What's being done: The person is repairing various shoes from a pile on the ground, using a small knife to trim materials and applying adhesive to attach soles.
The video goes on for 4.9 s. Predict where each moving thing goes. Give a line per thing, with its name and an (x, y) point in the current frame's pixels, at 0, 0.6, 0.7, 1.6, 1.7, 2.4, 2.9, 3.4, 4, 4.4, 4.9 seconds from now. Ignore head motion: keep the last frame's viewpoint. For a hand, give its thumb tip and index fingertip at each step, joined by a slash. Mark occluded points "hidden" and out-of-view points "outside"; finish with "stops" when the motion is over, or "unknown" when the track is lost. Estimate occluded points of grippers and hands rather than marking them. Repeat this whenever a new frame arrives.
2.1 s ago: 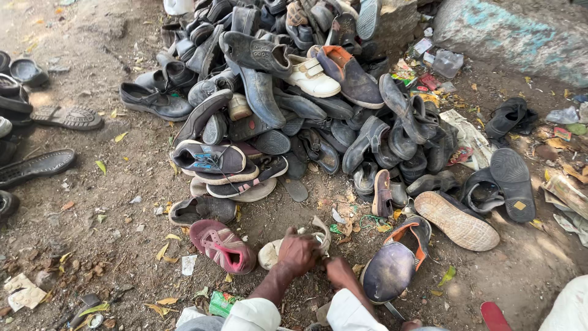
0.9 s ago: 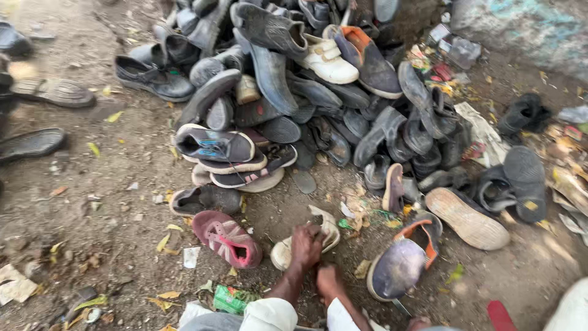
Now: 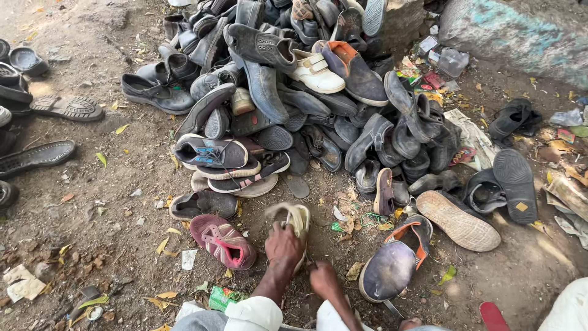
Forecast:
small knife: (310, 264) (307, 266) hidden hidden hidden (311, 287) (296, 287) (310, 264) (300, 272) (306, 261) (295, 258)
white shoe sole: (296, 235) (302, 229) (300, 228) (292, 237) (285, 234) (285, 238) (283, 237) (280, 236) (287, 238) (285, 227) (283, 233)
white shoe upper: (288, 230) (302, 223) (302, 223) (289, 232) (282, 232) (283, 234) (281, 232) (276, 232) (272, 225) (261, 225) (277, 229)
left hand: (305, 232)/(289, 231) (315, 235)/(306, 218) (317, 232)/(306, 212) (310, 223)/(287, 214) (300, 225)/(279, 221) (313, 247)/(302, 241) (312, 242)/(301, 239) (316, 253)/(302, 225) (304, 225)/(298, 222) (285, 206)/(275, 216) (317, 229)/(305, 210)
right hand: (313, 269)/(308, 273) (311, 270)/(305, 279) (306, 282)/(299, 289) (306, 287)/(301, 295) (310, 280)/(307, 286) (309, 291)/(311, 304) (294, 290)/(295, 303) (310, 262)/(306, 269) (295, 278)/(293, 287) (305, 274)/(303, 284) (299, 258)/(291, 262)

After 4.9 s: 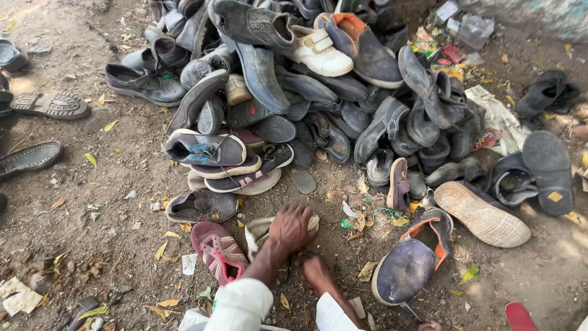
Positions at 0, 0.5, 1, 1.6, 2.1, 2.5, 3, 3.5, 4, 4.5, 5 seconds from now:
small knife: (299, 258) (297, 267) (298, 272) (299, 265) (292, 285) (311, 256) (303, 270) (306, 263) (297, 269) (373, 246) (341, 240)
white shoe sole: (285, 234) (290, 238) (291, 244) (289, 241) (296, 247) (292, 248) (291, 250) (288, 255) (288, 254) (290, 256) (297, 254)
white shoe upper: (277, 230) (278, 227) (278, 232) (277, 227) (278, 237) (266, 234) (271, 239) (269, 242) (271, 234) outside hidden
left hand: (321, 229)/(308, 208) (325, 238)/(311, 207) (322, 232)/(303, 206) (321, 228)/(301, 212) (305, 214)/(292, 204) (278, 236)/(265, 212) (300, 244)/(285, 230) (299, 244)/(287, 232) (278, 234)/(281, 225) (52, 315)/(27, 291) (282, 283)/(262, 258)
right hand: (303, 259)/(294, 262) (293, 277)/(288, 283) (298, 278)/(295, 284) (299, 272)/(295, 278) (299, 293)/(296, 302) (316, 268)/(310, 269) (309, 276)/(304, 274) (310, 268)/(307, 270) (298, 274)/(294, 263) (377, 252)/(374, 237) (351, 255)/(351, 249)

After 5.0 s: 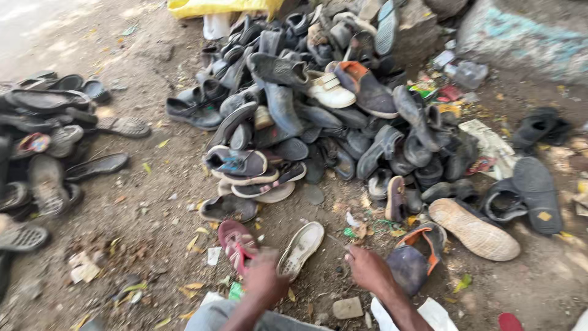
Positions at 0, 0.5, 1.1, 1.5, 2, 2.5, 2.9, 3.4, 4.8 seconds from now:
small knife: (340, 245) (338, 232) (331, 239) (348, 224) (350, 231) (359, 225) (366, 221) (375, 215) (386, 210)
white shoe sole: (300, 251) (278, 226) hidden hidden hidden hidden hidden hidden hidden
grey rubber slip-on shoe: (282, 108) (282, 108) (288, 107) (291, 159) (333, 255) (323, 221) (328, 220) (319, 257) (305, 226)
black lace-up shoe: (278, 72) (278, 72) (278, 72) (290, 111) (298, 200) stops
left hand: (286, 274)/(270, 252) (251, 246)/(250, 233) (301, 126)/(282, 129) (289, 177)/(293, 191) (330, 283)/(339, 287) (322, 250)/(323, 237) (324, 250)/(317, 242) (305, 274)/(311, 257) (301, 243)/(288, 226)
right hand: (348, 257)/(349, 254) (349, 251)/(348, 240) (339, 248)/(341, 244) (350, 236)/(348, 238) (329, 247)/(336, 238) (336, 242)/(336, 231) (328, 247)/(330, 239) (361, 219)/(357, 224) (362, 218)/(368, 203)

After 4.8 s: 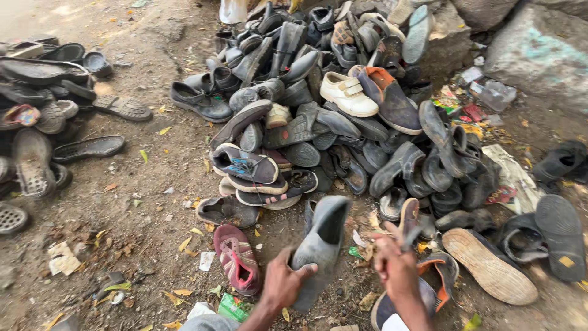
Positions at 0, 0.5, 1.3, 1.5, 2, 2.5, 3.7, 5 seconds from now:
small knife: (410, 239) (365, 243) (363, 240) (364, 242) (337, 263) (335, 261) (358, 272) (350, 282)
black lace-up shoe: (311, 217) (311, 217) (332, 229) (328, 252) (324, 250) (325, 246) (300, 226) (287, 226)
left hand: (314, 267)/(300, 245) (35, 78)/(52, 80) (309, 241)/(312, 226) (311, 270)/(306, 250) (310, 267)/(307, 255) (320, 277)/(317, 233) (326, 242)/(316, 239) (325, 242)/(318, 239)
right hand: (383, 245)/(389, 228) (375, 249)/(378, 240) (363, 252)/(366, 240) (365, 262)/(364, 249) (343, 277)/(344, 270) (341, 271)/(343, 271) (372, 275)/(373, 284) (352, 284)/(360, 295)

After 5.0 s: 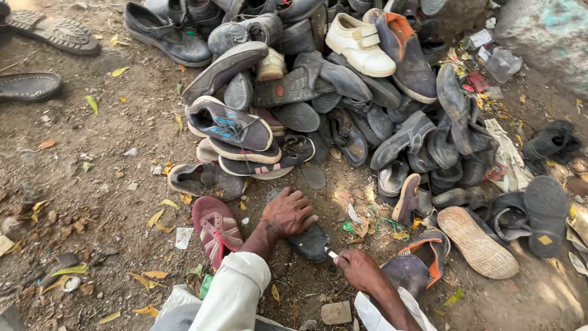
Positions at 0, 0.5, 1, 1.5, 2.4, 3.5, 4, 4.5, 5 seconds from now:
small knife: (334, 256) (329, 267) (327, 270) (326, 274) (325, 249) (329, 250) (318, 258) (307, 260) (301, 262)
black lace-up shoe: (301, 228) (298, 233) (299, 235) (301, 235) (294, 227) (302, 243) stops
left hand: (316, 220)/(305, 215) (316, 222)/(306, 215) (315, 221)/(307, 217) (316, 221)/(305, 217) (307, 208)/(295, 210) (315, 234)/(290, 225) (315, 229)/(290, 225) (316, 230)/(289, 233) (319, 229)/(294, 222)
right hand: (336, 259)/(343, 269) (329, 270)/(336, 275) (326, 267)/(330, 272) (322, 271)/(326, 275) (322, 248)/(325, 253) (327, 250)/(329, 254) (315, 257)/(317, 261) (302, 260)/(306, 266) (298, 266)/(298, 270)

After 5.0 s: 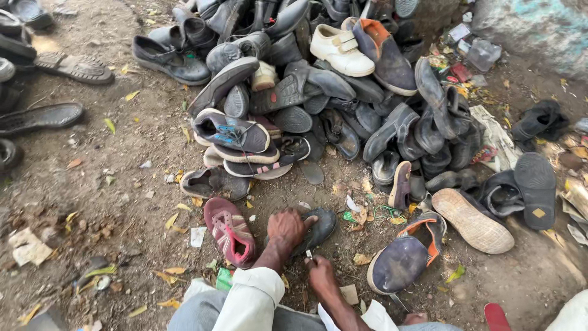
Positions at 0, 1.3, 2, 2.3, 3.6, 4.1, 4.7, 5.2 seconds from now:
small knife: (310, 257) (313, 255) (352, 207) hidden (322, 247) (318, 247) (315, 263) (319, 268)
brown insole: hidden (331, 209) (348, 205) (354, 203) (325, 204) stops
left hand: (319, 219)/(296, 216) (318, 204)/(311, 209) (330, 219)/(316, 205) (331, 220)/(312, 207) (312, 206)/(303, 210) (309, 207)/(302, 207) (307, 209)/(303, 209) (312, 212)/(307, 213)
right hand: (307, 260)/(308, 265) (311, 260)/(311, 268) (337, 213)/(341, 211) (380, 195)/(382, 195) (320, 250)/(324, 255) (318, 250)/(321, 256) (312, 256)/(317, 262) (315, 271)/(320, 279)

